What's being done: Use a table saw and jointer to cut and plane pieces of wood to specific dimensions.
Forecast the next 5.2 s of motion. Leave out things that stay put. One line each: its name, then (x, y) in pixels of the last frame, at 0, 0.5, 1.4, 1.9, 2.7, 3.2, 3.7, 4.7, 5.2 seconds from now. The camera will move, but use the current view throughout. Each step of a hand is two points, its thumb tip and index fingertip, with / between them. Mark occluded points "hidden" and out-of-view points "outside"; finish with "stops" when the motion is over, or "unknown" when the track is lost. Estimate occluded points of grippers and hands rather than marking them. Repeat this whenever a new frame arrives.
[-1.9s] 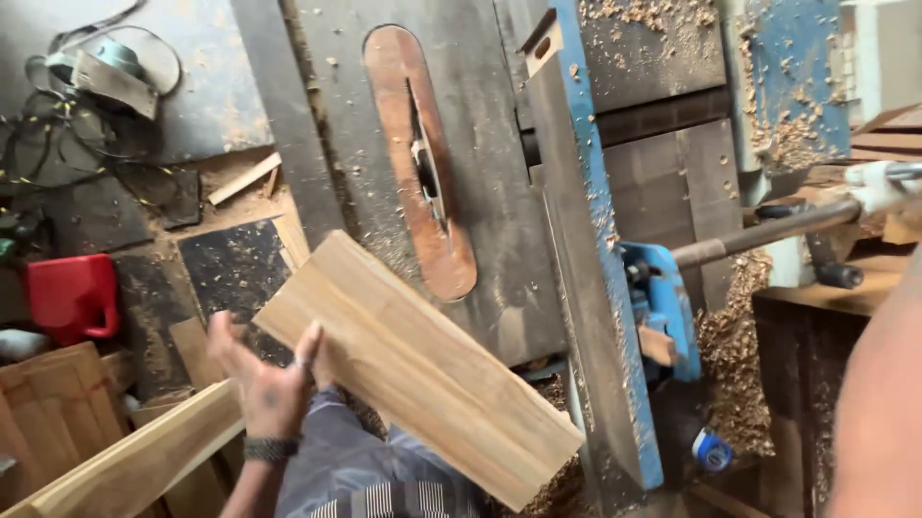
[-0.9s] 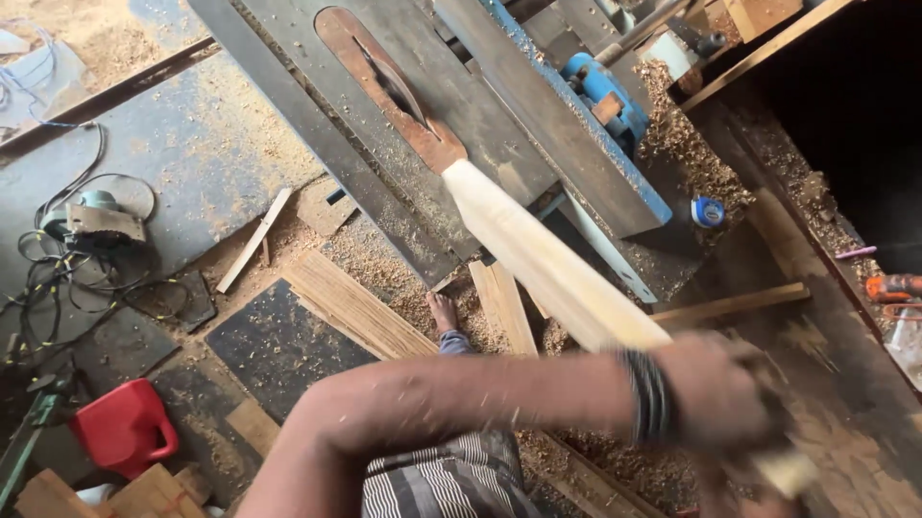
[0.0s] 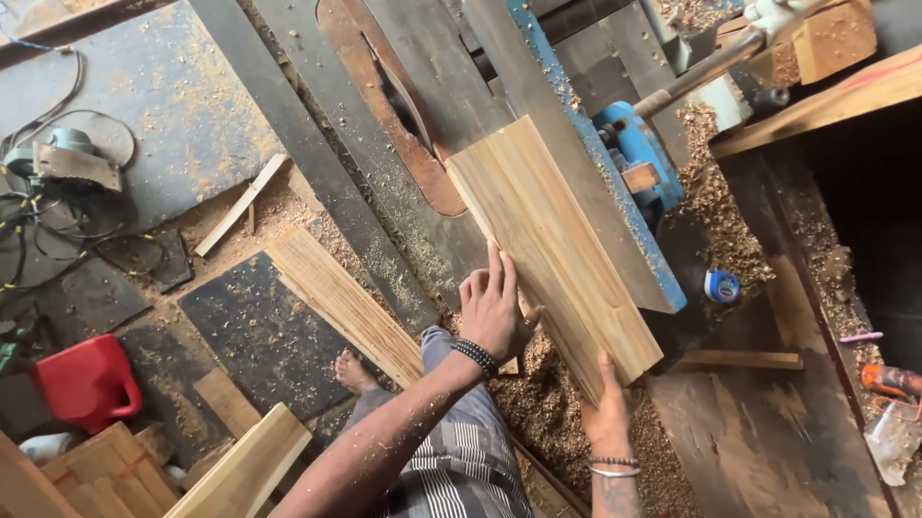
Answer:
pale wooden board with streaked grain: (555, 256) (546, 246) (535, 225) (532, 203) (472, 347) (431, 301) (404, 282) (402, 306) (369, 271)
blue and white tape measure: (722, 286) (722, 286) (722, 286) (722, 286) (722, 286) (722, 286) (722, 286) (485, 350) (244, 437)
left hand: (539, 311)/(501, 254) (531, 302)/(495, 241) (546, 320)/(505, 261) (547, 303)/(504, 235) (447, 379)/(446, 375) (421, 345)/(418, 345) (402, 352)/(407, 359) (484, 343)/(466, 311) (253, 389)/(243, 395)
right hand: (606, 360)/(603, 356) (603, 345)/(593, 341) (595, 322)/(580, 322) (586, 301)/(579, 308) (564, 442)/(568, 430) (553, 355)/(550, 343) (720, 340)/(748, 318) (488, 333)/(471, 322) (357, 264)/(356, 243)

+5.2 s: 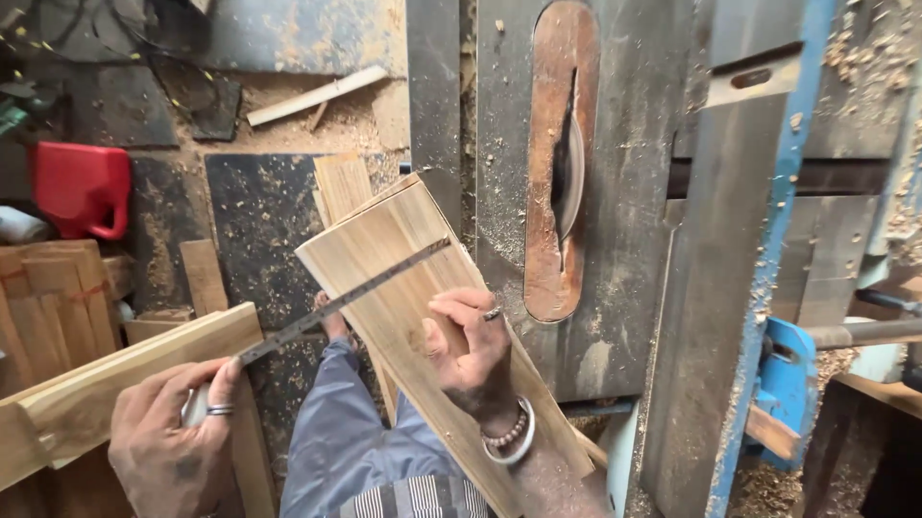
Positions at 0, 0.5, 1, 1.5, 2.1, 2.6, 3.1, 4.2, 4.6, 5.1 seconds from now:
pale wooden board with streaked grain: (439, 345) (453, 367) (467, 369) (469, 353) (488, 357) (459, 341) stops
blue and white tape measure: (197, 406) (246, 395) (259, 390) (315, 417) outside (433, 429) (258, 344) (282, 347) (301, 342) (316, 338)
left hand: (235, 369)/(222, 367) (262, 370)/(249, 365) (266, 371)/(255, 367) (350, 439)/(304, 392) (475, 433)/(473, 403) (463, 491)/(466, 430) (258, 333)/(259, 315) (288, 318)/(280, 311) (285, 320)/(281, 309) (281, 331)/(283, 317)
right hand: (430, 319)/(444, 297) (440, 340)/(450, 316) (431, 335)/(447, 314) (457, 387)/(460, 363) outside outside/(444, 517) (456, 212)/(465, 192) (438, 219)/(444, 196) (443, 217)/(449, 194) (450, 223)/(458, 202)

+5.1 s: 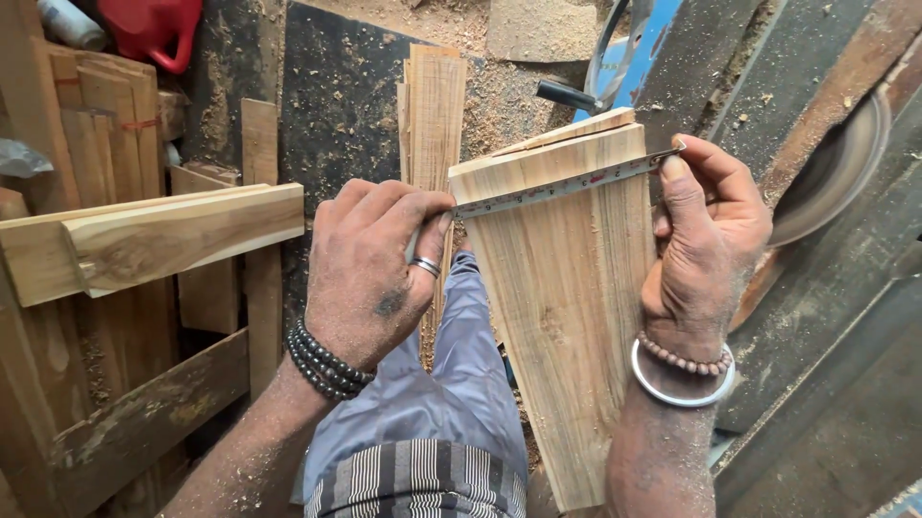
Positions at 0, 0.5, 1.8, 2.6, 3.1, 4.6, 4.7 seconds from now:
pale wooden board with streaked grain: (565, 309) (565, 309) (565, 309) (558, 337) outside (756, 319) (759, 317)
blue and white tape measure: (415, 242) (542, 399) hidden outside stops
left hand: (441, 223)/(444, 208) outside/(695, 423) unknown
right hand: (672, 164)/(688, 142) (641, 455)/(613, 377) outside (593, 505)/(610, 491) unknown

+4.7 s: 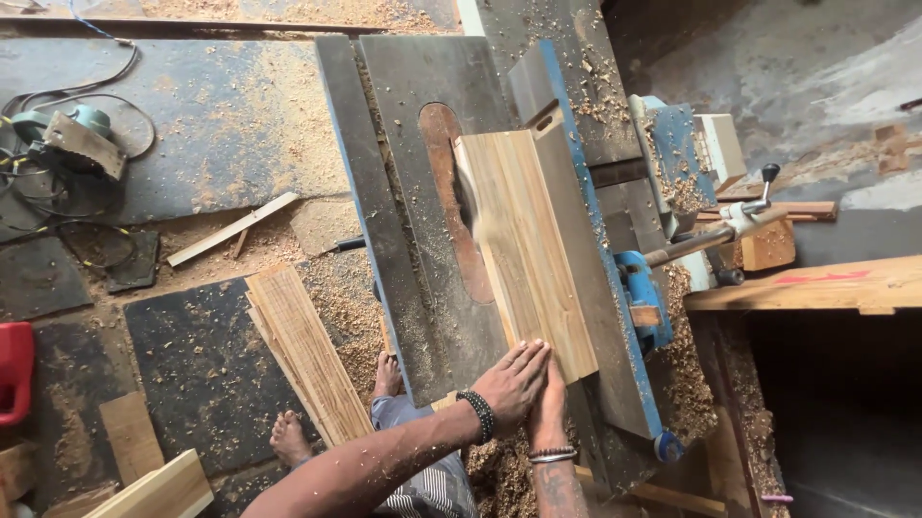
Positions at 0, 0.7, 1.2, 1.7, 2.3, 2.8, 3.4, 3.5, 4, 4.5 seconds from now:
pale wooden board with streaked grain: (526, 259) (517, 240) (514, 226) (514, 232) (506, 203) (495, 147) (485, 112) (484, 104) (468, 52) outside
left hand: (532, 405)/(545, 360) (527, 373)/(534, 339) (528, 373)/(535, 334) (467, 337)/(466, 335) (365, 241)/(388, 264) (369, 235)/(390, 263) (370, 233)/(393, 259) (369, 235)/(391, 256) (369, 238)/(376, 254) (377, 231)/(387, 251)
right hand: (557, 353)/(532, 346) (570, 352)/(571, 355) (548, 301)/(548, 290) (540, 295)/(551, 281) (536, 264)/(546, 253) (521, 205)/(530, 195) (511, 171)/(520, 163) (508, 163)/(517, 155) (504, 113)/(501, 106) (433, 41)/(479, 13)

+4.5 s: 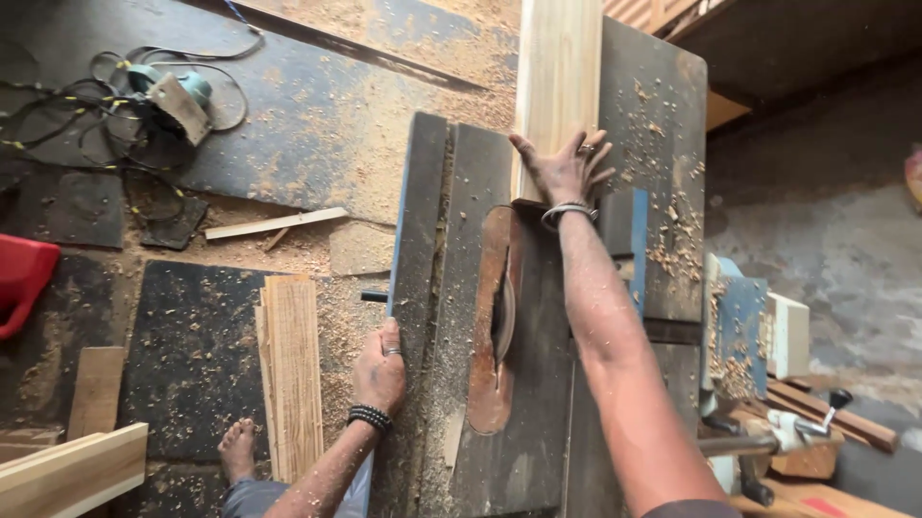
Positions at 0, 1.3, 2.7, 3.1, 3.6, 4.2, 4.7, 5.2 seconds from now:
pale wooden board with streaked grain: (559, 83) outside outside stops
wooden board with crack and knot: outside outside (358, 489) outside hidden outside outside outside
left hand: (388, 321)/(392, 337) outside outside/(193, 514) outside outside outside outside outside
right hand: (520, 138)/(579, 124) outside outside/(384, 511) outside outside outside outside outside

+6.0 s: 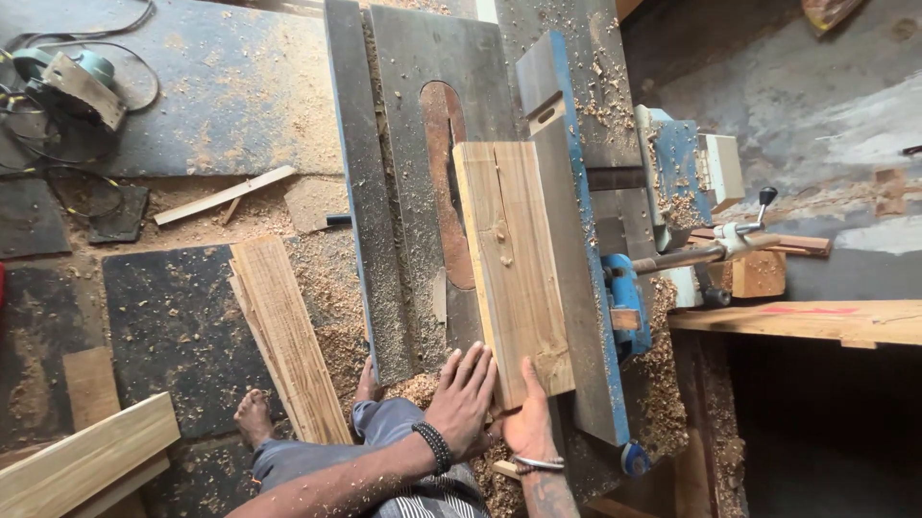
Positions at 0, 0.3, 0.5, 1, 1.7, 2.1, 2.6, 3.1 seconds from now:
wooden board with crack and knot: (513, 270) (502, 250) (506, 243) (510, 227) (512, 144) (496, 89) (484, 47) outside
left hand: (495, 424)/(487, 359) (504, 396)/(478, 340) (500, 379)/(479, 331) (503, 366)/(482, 310) (448, 262)/(434, 264) (355, 224)/(353, 238) (358, 228)/(357, 243) (364, 234)/(376, 271)
right hand: (530, 362)/(508, 357) (520, 342)/(495, 340) (523, 345)/(503, 350) (530, 310)/(531, 291) (522, 218)/(536, 194) (513, 159)/(521, 135) (503, 116)/(510, 91) (462, 3)/outside

